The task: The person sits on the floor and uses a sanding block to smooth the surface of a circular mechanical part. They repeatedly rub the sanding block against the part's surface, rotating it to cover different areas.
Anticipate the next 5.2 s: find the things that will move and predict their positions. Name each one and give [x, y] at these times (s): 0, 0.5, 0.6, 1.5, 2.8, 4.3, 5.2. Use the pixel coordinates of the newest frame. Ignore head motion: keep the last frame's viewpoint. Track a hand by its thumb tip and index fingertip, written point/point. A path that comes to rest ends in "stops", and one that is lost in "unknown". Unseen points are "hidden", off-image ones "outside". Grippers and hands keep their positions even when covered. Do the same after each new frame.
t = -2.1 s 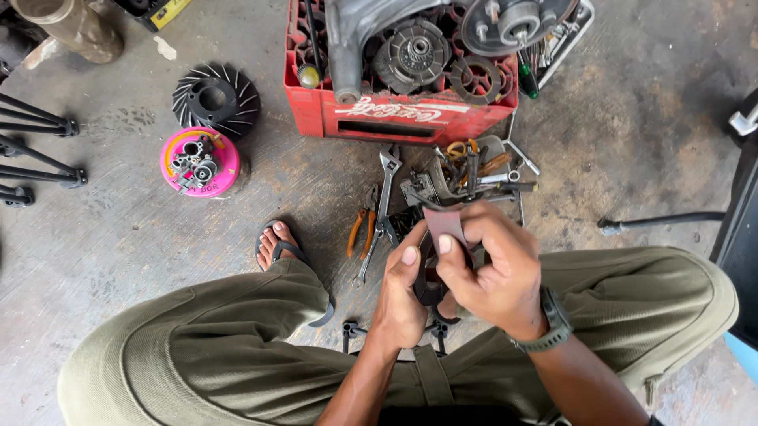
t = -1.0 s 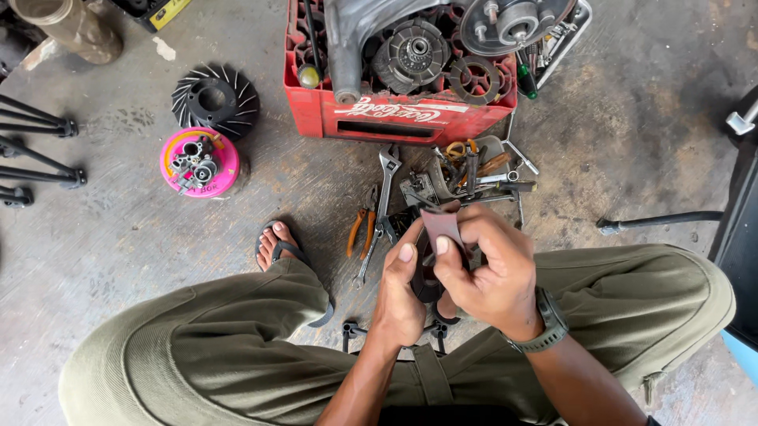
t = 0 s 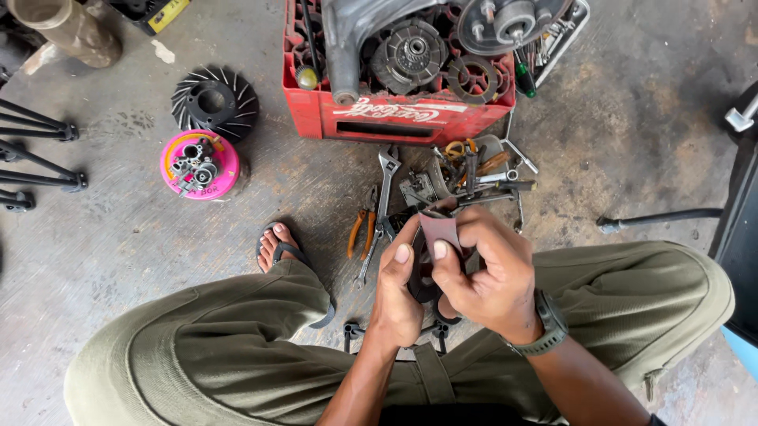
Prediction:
dark grooved clutch plate ring: [431, 265] [432, 267] [428, 265] [431, 269] [408, 262] [429, 252] [424, 263]
folded reddish sandpaper: [441, 234] [441, 231] [436, 232] [438, 225] [376, 142] [455, 225] [429, 229]
left hand: [413, 245]/[457, 205] [414, 249]/[455, 208] [410, 246]/[450, 205] [411, 251]/[455, 217] [362, 239]/[452, 241] [389, 235]/[427, 247] [411, 239]/[452, 208]
right hand: [442, 236]/[451, 253] [442, 233]/[446, 251] [439, 234]/[445, 252] [439, 227]/[449, 247] [391, 246]/[368, 127] [462, 245]/[475, 238] [433, 235]/[440, 241]

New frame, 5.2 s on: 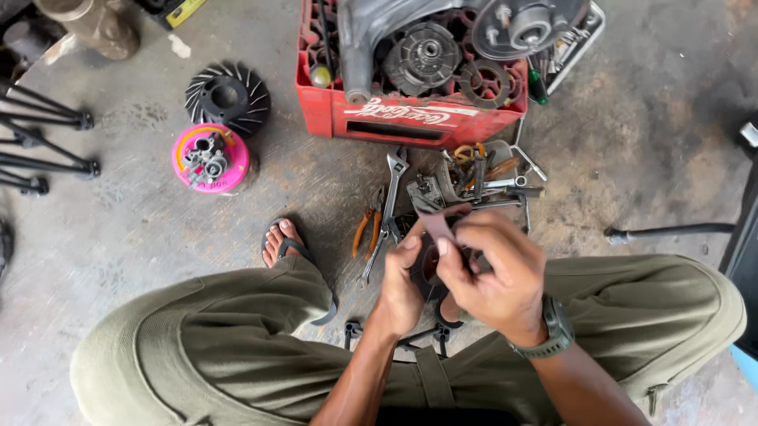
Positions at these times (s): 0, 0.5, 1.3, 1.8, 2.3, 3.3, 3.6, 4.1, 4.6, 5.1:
folded reddish sandpaper: [438, 228] [437, 218] [434, 239] [431, 235] [432, 238] [436, 240] [435, 232] [505, 162] [416, 145] [456, 131]
left hand: [419, 238]/[461, 209] [412, 251]/[457, 217] [409, 234]/[454, 199] [408, 234]/[453, 195] [410, 236]/[454, 198] [414, 240]/[455, 200] [416, 238]/[451, 203] [392, 225]/[483, 230] [349, 225]/[465, 239] [380, 243]/[454, 205]
right hand: [442, 235]/[448, 241] [439, 221]/[445, 227] [437, 240]/[441, 251] [431, 238]/[438, 248] [434, 239]/[442, 247] [440, 240]/[445, 251] [440, 236]/[443, 243] [503, 183]/[512, 161] [403, 182]/[412, 137] [466, 157]/[448, 138]

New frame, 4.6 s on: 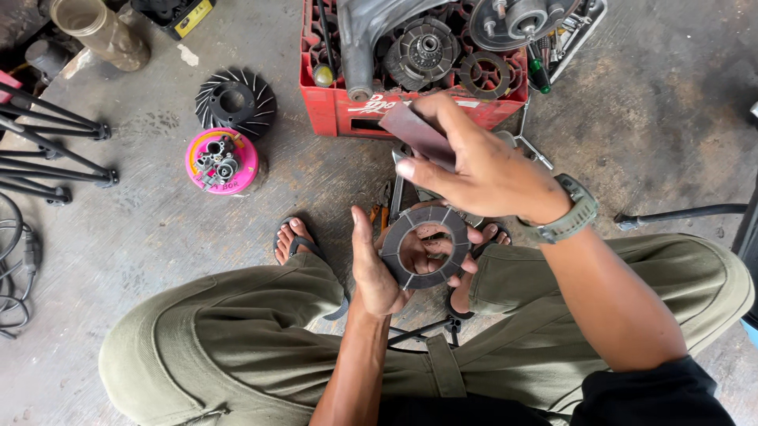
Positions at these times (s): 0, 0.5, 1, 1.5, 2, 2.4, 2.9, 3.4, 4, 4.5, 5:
dark grooved clutch plate ring: [425, 247] [424, 241] [439, 241] [446, 243] [442, 235] [441, 239] stops
folded reddish sandpaper: [416, 134] [452, 117] [503, 201] [502, 211] [497, 208] [502, 215] [506, 218] [504, 220] [493, 217] [465, 212] [462, 212]
left hand: [355, 214]/[467, 223] [385, 229]/[455, 191] [398, 225]/[469, 198] [403, 222]/[477, 228] [393, 211]/[470, 221] [402, 223]/[471, 219] [400, 223]/[469, 217] [401, 224]/[473, 225] [405, 228]/[472, 228] [415, 234]/[467, 206] [419, 235]/[464, 204]
right hand: [405, 169]/[412, 126] [462, 142]/[445, 125] [503, 215]/[500, 194] [501, 225]/[501, 203] [494, 220]/[497, 205] [498, 227]/[502, 211] [502, 230]/[507, 217] [500, 232]/[503, 216] [489, 232]/[503, 215] [468, 221]/[476, 218] [465, 221]/[473, 222]

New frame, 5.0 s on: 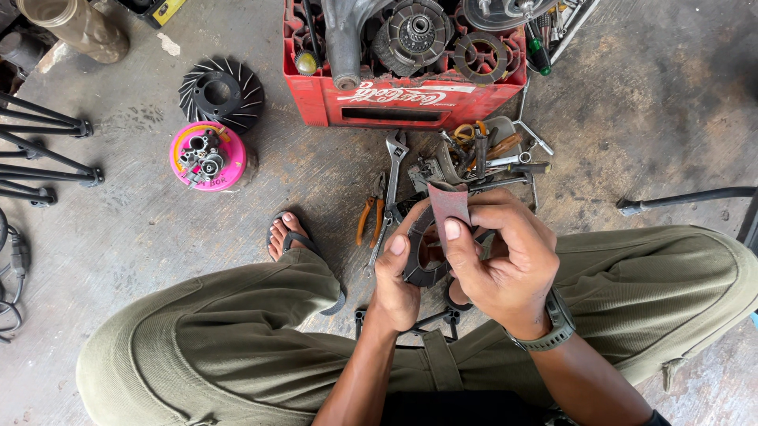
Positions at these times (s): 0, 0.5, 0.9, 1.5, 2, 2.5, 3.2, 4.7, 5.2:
left hand: [404, 239]/[454, 202] [407, 241]/[454, 198] [401, 239]/[451, 192] [402, 239]/[449, 198] [406, 242]/[451, 204] [410, 238]/[452, 195] [418, 244]/[457, 198] stops
right hand: [453, 223]/[462, 223] [455, 219]/[465, 221] [449, 225]/[456, 228] [446, 224]/[456, 227] [447, 211]/[457, 217] [451, 218]/[454, 228] [454, 209]/[459, 218] [452, 206]/[455, 214] [459, 221]/[454, 221]

